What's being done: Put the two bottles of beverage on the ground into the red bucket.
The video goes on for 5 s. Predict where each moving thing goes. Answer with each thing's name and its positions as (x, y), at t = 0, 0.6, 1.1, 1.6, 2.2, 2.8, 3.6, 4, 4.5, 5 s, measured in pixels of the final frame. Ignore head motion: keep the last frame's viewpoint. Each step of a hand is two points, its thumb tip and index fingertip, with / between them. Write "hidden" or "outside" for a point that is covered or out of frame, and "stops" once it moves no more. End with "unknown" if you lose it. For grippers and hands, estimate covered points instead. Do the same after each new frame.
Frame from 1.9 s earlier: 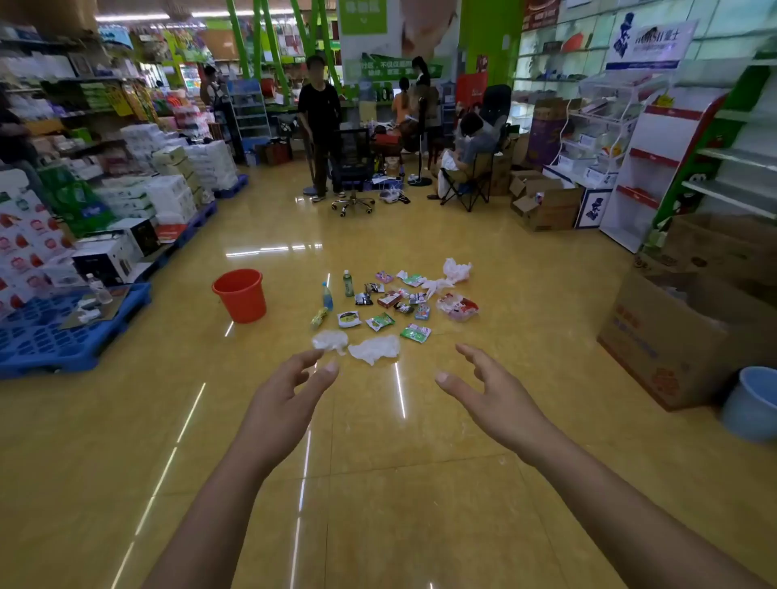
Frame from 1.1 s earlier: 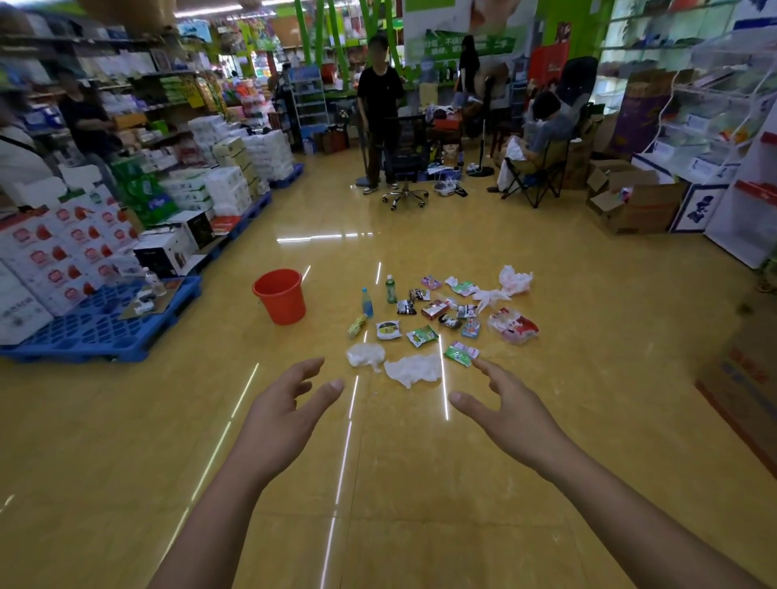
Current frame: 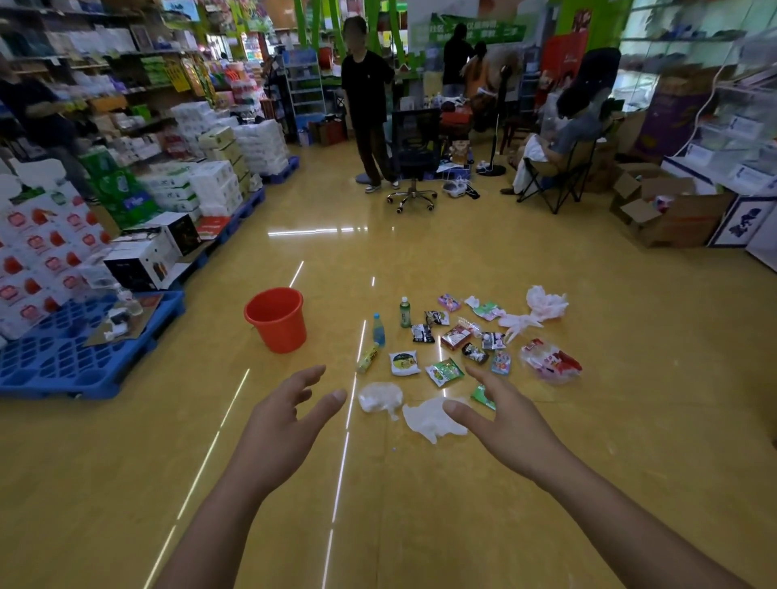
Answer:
left hand: (340, 389)/(327, 361) (303, 306)/(295, 293) (289, 255)/(282, 248) (263, 229)/(264, 224) (246, 221)/(252, 216) (281, 204)/(286, 203) (326, 230)/(330, 229) (341, 273)/(345, 270) (355, 308)/(357, 303) (366, 335)/(365, 330)
right hand: (447, 399)/(463, 359) (373, 311)/(391, 290) (337, 257)/(356, 250) (307, 241)/(329, 231) (284, 232)/(307, 224) (312, 220)/(331, 216) (339, 243)/(356, 241) (350, 284)/(366, 280) (360, 311)/(374, 304) (364, 317)/(374, 307)

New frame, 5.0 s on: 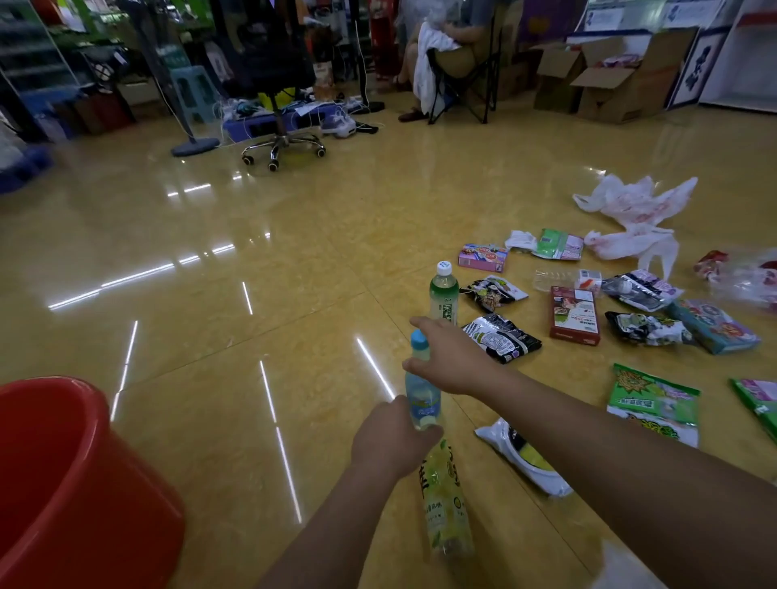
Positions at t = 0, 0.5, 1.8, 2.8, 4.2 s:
blue drink bottle: (422, 384) (420, 387) (408, 337) (151, 211) outside
yellow drink bottle: (442, 492) (450, 494) (434, 385) (105, 260) outside
left hand: (440, 424)/(411, 405) (477, 475)/(431, 432) (446, 422)/(409, 347) (123, 298)/(60, 219) outside
right hand: (402, 360)/(412, 314) (413, 357)/(404, 331) (420, 295)/(404, 277) (145, 134)/(127, 116) outside

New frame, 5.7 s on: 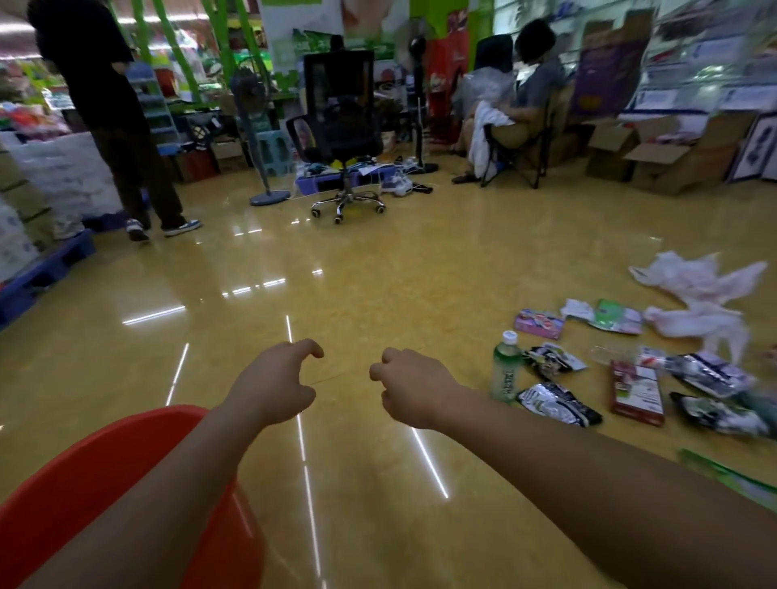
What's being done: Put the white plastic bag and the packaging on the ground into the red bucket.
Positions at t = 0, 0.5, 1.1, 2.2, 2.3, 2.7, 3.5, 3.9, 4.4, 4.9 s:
white packet with yellow and black circle: (602, 518) (602, 518) (602, 518) (602, 518) (602, 518) (610, 526) (601, 522) (578, 501) (510, 415) (378, 345)
crumpled translucent plastic bag: hidden outside outside outside outside outside outside outside (616, 558) (468, 445)
left hand: (304, 389)/(321, 351) (473, 397)/(469, 351) (611, 460)/(585, 401) (687, 576)/(636, 482) (687, 582)/(640, 485) outside/(647, 492) (646, 567)/(626, 498) (623, 536)/(597, 470) (542, 452)/(526, 384) (395, 380)/(377, 311)
right hand: (388, 384)/(375, 373) (545, 401)/(539, 381) (661, 479)/(660, 436) outside outside outside outside (681, 574)/(653, 542) (612, 479)/(586, 452) (471, 376)/(457, 353)

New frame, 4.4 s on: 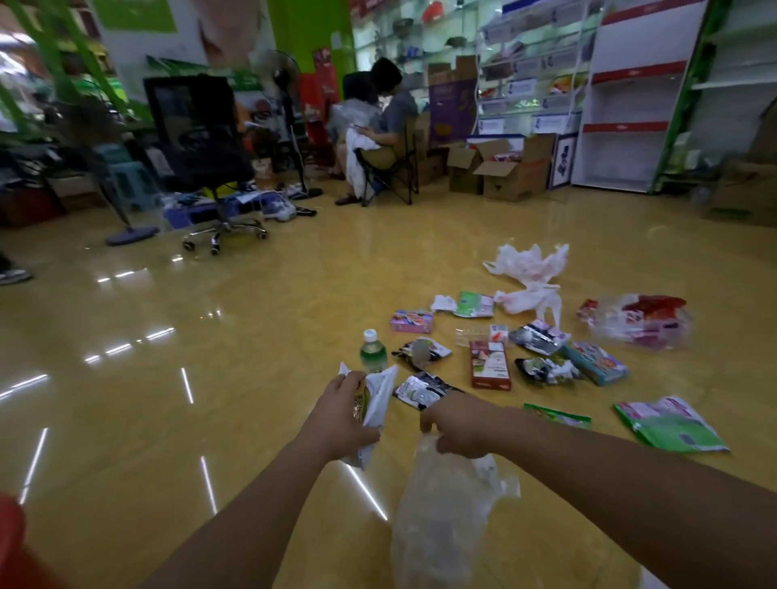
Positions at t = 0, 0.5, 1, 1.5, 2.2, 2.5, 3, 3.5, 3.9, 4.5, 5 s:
white packet with yellow and black circle: (367, 407) (206, 362) outside outside outside outside hidden hidden hidden hidden hidden
crumpled translucent plastic bag: (447, 510) (293, 441) (5, 420) outside outside outside outside hidden hidden hidden hidden
left hand: (380, 431)/(365, 372) (203, 390)/(182, 322) outside outside outside outside outside (186, 433)/(167, 397) (351, 413)/(332, 379) (503, 445)/(488, 409) (543, 461)/(539, 439)
right hand: (438, 439)/(420, 422) (288, 371)/(279, 352) (33, 319)/(21, 310) outside outside outside outside (283, 428)/(278, 417) (444, 430)/(441, 419) (603, 534)/(602, 494) (657, 576)/(640, 536)

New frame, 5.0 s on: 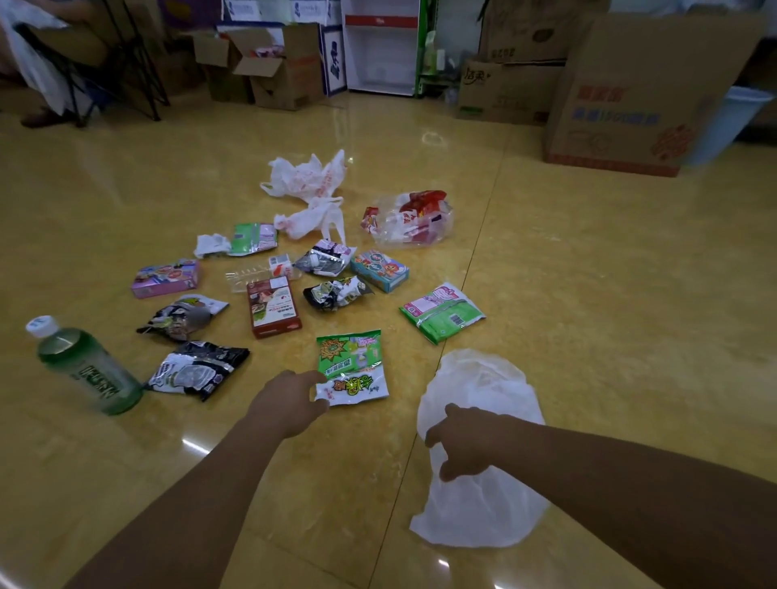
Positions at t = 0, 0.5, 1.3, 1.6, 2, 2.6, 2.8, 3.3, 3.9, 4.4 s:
flat white plastic bag: (481, 455) (481, 455) (470, 455) (469, 461) (460, 458) (421, 422) (393, 401) (232, 383) outside hidden
green and white snack packet: (351, 367) (351, 367) (349, 364) (356, 372) (360, 390) (307, 378) (273, 369) (19, 367) hidden hidden
left hand: (329, 402)/(325, 378) (333, 428)/(349, 409) (324, 426)/(337, 393) (323, 396)/(330, 376) (336, 395)/(332, 390) (274, 377)/(273, 386) (234, 370)/(240, 376) outside unknown
right hand: (438, 475)/(424, 437) (448, 482)/(455, 456) (451, 510)/(454, 475) (471, 469)/(463, 461) (455, 436)/(442, 434) (414, 398)/(399, 392) (387, 381)/(371, 375) (215, 355)/(191, 359) outside unknown

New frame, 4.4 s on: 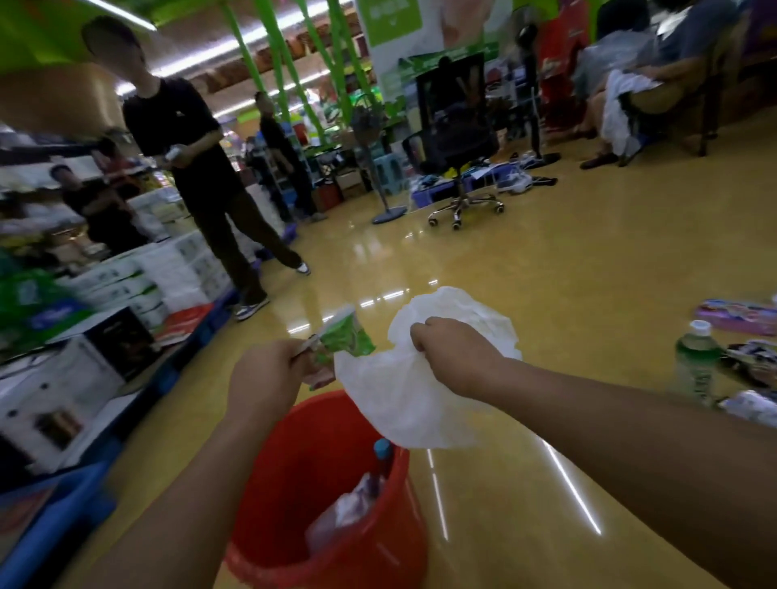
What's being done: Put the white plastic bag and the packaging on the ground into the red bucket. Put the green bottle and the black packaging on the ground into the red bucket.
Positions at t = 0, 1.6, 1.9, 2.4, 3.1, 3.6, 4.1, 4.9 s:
flat white plastic bag: (427, 368) (385, 416) hidden hidden hidden hidden hidden hidden
green bottle with white cap: (696, 363) (696, 363) (696, 363) (696, 363) (696, 363) (696, 363) (696, 363) (712, 364)
black and silver snack packet: (750, 407) (750, 407) (750, 407) (750, 407) (750, 407) (750, 407) (750, 407) (773, 418)
left hand: (310, 353)/(313, 362) (436, 337)/(428, 331) (589, 276)/(580, 271) outside outside/(759, 170) (774, 240)/(729, 237) (753, 326)/(702, 301) (733, 346)/(709, 337)
right hand: (444, 347)/(427, 349) (632, 400)/(623, 389) outside outside outside outside outside outside

